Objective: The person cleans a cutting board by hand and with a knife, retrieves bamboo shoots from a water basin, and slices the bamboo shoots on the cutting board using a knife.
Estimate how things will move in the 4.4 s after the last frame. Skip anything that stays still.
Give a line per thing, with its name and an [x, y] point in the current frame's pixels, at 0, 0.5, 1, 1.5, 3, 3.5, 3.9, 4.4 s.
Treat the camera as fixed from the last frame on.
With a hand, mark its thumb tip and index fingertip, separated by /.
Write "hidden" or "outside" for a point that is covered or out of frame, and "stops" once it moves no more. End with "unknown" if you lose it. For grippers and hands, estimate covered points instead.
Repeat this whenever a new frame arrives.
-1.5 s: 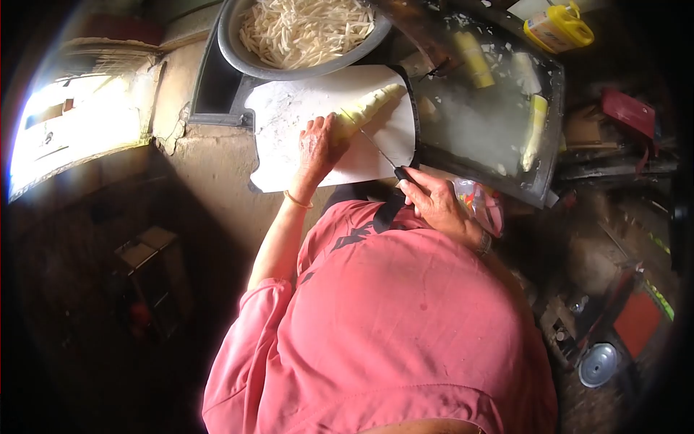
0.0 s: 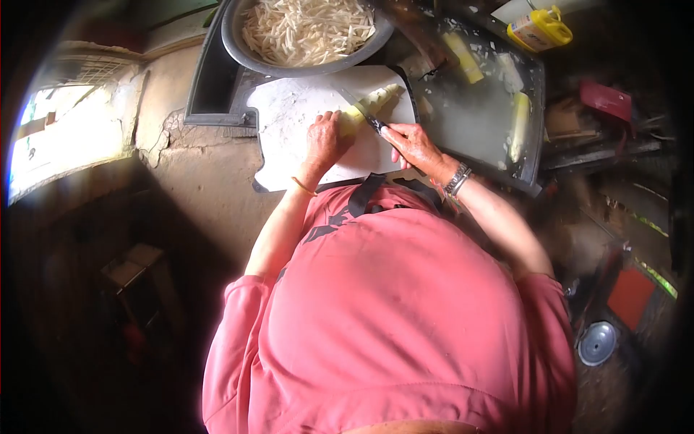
black-handled cleaver: [367, 114] [375, 118] [363, 110] [370, 118] [331, 113] [323, 104] [313, 96] [340, 104]
peeled bamboo shoot, thick base: [352, 117] [357, 119] [345, 120] [314, 127] [322, 116] stops
left hand: [349, 138]/[339, 115] [347, 135]/[338, 118] [347, 130]/[335, 117] [317, 115]/[299, 114] [312, 109]/[299, 103] [317, 109]/[304, 104] [321, 107]/[305, 104] [326, 103]/[308, 99]
right hand: [383, 132]/[384, 146] [384, 123]/[388, 139] [375, 123]/[377, 136] [387, 134]/[383, 141] [354, 125]/[358, 133] [346, 108]/[354, 125] [332, 103]/[343, 121] [359, 105]/[373, 127]

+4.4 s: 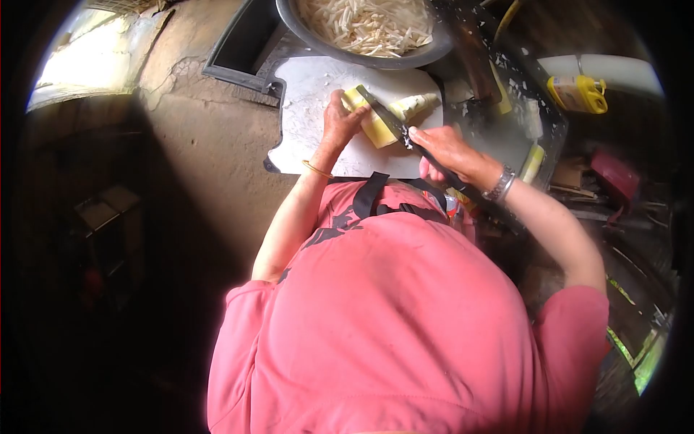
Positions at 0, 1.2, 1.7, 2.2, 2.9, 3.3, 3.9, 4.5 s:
black-handled cleaver: [391, 119] [401, 160] [407, 164] [430, 181] [446, 184] [453, 186] [450, 188] [431, 155]
peeled bamboo shoot, thick base: [368, 118] [331, 118] [312, 109] [323, 103] stops
long bamboo shoot half: hidden [381, 109] [381, 109] [381, 109] [351, 102] [340, 94] stops
tapered bamboo shoot tip: [414, 106] [414, 106] [414, 106] [414, 106] [414, 106] [414, 101] [390, 124] [389, 123]
left hand: [368, 108]/[349, 96] [324, 104]/[310, 89] [305, 94]/[288, 76] [324, 95]/[314, 72] [354, 90]/[357, 90] [404, 106]/[406, 96] [403, 136]/[389, 116] [405, 135]/[395, 119]
right hand: [412, 129]/[414, 152] [420, 190]/[426, 175] [431, 197]/[433, 183] [450, 219]/[448, 207] [460, 223]/[454, 214] [462, 220]/[455, 213] [457, 206]/[453, 200] [446, 186]/[447, 174]

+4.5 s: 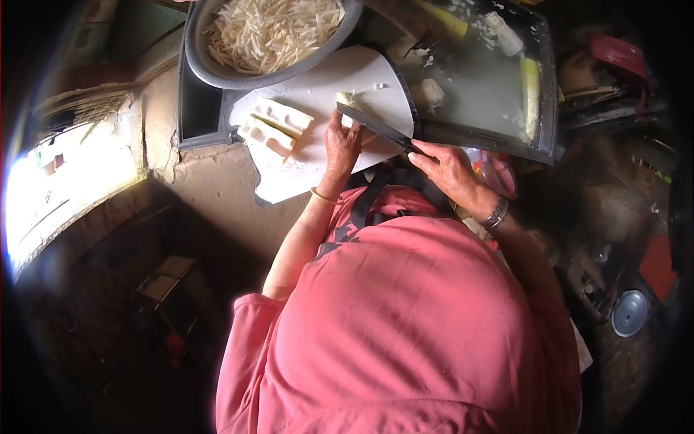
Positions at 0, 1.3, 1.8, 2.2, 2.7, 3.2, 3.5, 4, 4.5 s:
black-handled cleaver: [385, 131] [375, 118] [379, 134] [374, 130] [361, 120] [346, 107] [361, 123] [359, 125] [341, 110]
tapered bamboo shoot tip: [351, 113] [352, 119] [350, 120] [351, 123] [350, 124] [350, 124] [350, 128] [351, 133] [349, 127]
left hand: [361, 120]/[347, 109] [349, 127]/[338, 117] [354, 123]/[342, 121] [354, 122]/[342, 120] [354, 120]/[341, 115] [354, 122]/[337, 115] [351, 121]/[341, 118] [350, 127]/[345, 135] [353, 122]/[343, 120]
right hand: [415, 156]/[415, 142] [405, 138]/[401, 144] [410, 162]/[413, 147] [402, 154]/[403, 137] [387, 141]/[391, 132] [370, 127]/[373, 129] [396, 145]/[396, 129] [391, 147]/[392, 132] [369, 128]/[371, 115]

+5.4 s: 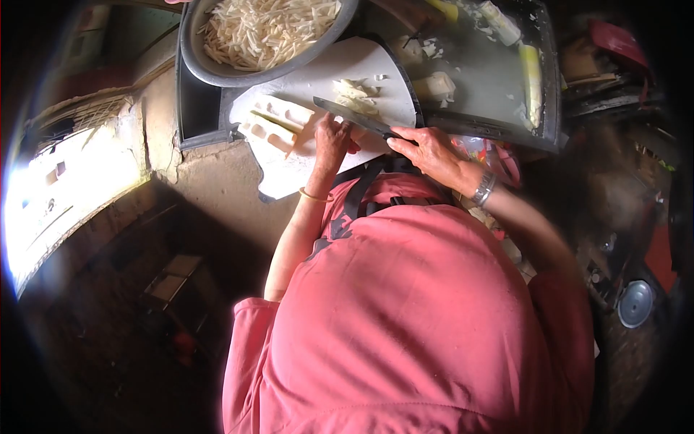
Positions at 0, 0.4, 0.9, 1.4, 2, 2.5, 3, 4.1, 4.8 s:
black-handled cleaver: [363, 122] [349, 108] [361, 110] [366, 132] [359, 122] [347, 108] [363, 123] [363, 111] [353, 116]
right hand: [392, 144]/[394, 127] [372, 127]/[374, 118] [392, 130]/[390, 132] [400, 159]/[402, 142] [390, 142]/[389, 127] [372, 126]/[373, 113] [394, 144]/[393, 128] [395, 133]/[392, 140] [380, 136]/[380, 130]

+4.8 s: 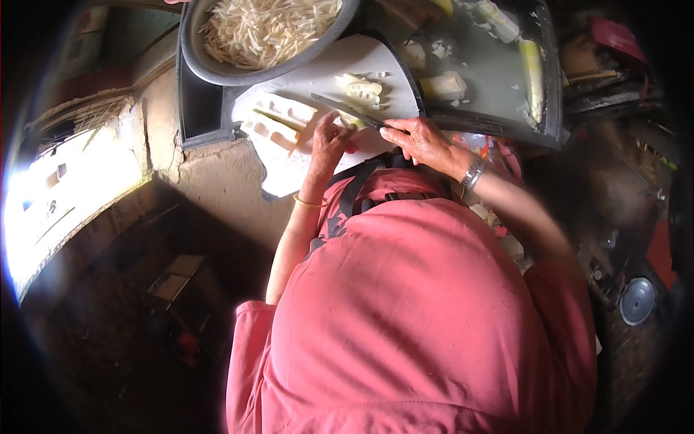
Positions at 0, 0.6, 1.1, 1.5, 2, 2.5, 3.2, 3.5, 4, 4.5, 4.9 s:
black-handled cleaver: [357, 114] [393, 95] [421, 98] [385, 101] [368, 58] [269, 15] [410, 107] [404, 129] [389, 131] [374, 120] [374, 124]
tapered bamboo shoot tip: [350, 120] [355, 123] [355, 123] [355, 123] [355, 123] [355, 123] [355, 123] [351, 122] [354, 113] [353, 114] [367, 95]
bunch of thin bamboo slices: [361, 90] [361, 90] [363, 90] [362, 94] [351, 46] [262, 39] stops
left hand: [352, 127]/[338, 112] [346, 133]/[327, 117] [352, 93]/[341, 73] [360, 102]/[348, 74] [347, 55]/[333, 31] [252, 61]/[244, 54] [326, 95]/[310, 84] [363, 139]/[341, 123] [365, 124]/[348, 111] [363, 124]/[346, 110] [358, 122]/[338, 116]
right hand: [384, 133]/[384, 128] [426, 117]/[423, 138] [451, 113]/[442, 131] [407, 115]/[403, 137] [405, 80]/[391, 103] [297, 27]/[311, 46] [446, 126]/[440, 149] [439, 152]/[435, 166] [425, 159]/[419, 151] [404, 142]/[410, 155] [404, 150]/[407, 141]

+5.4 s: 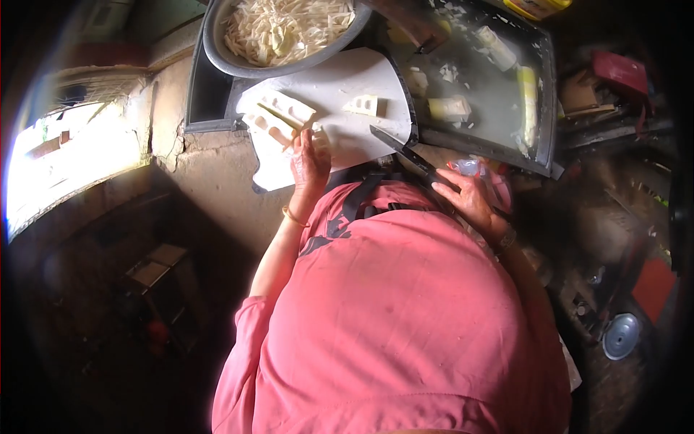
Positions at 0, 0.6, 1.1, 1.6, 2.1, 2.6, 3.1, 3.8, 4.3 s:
black-handled cleaver: [410, 155] [412, 153] [426, 156] [422, 146] [421, 141] [396, 135] [391, 130] [387, 129] [384, 121]
left hand: [321, 147]/[312, 132] [356, 127]/[358, 112] [358, 96]/[353, 98] [352, 99]/[347, 92] [370, 117]/[367, 99] [366, 120]/[362, 111] stops
right hand: [437, 186]/[439, 170] [438, 184]/[437, 171] [448, 184]/[443, 190] [437, 165]/[434, 176] [439, 169]/[432, 173] [418, 167]/[419, 156] [413, 158]/[412, 158] [408, 160]/[409, 156] [404, 149]/[401, 153]

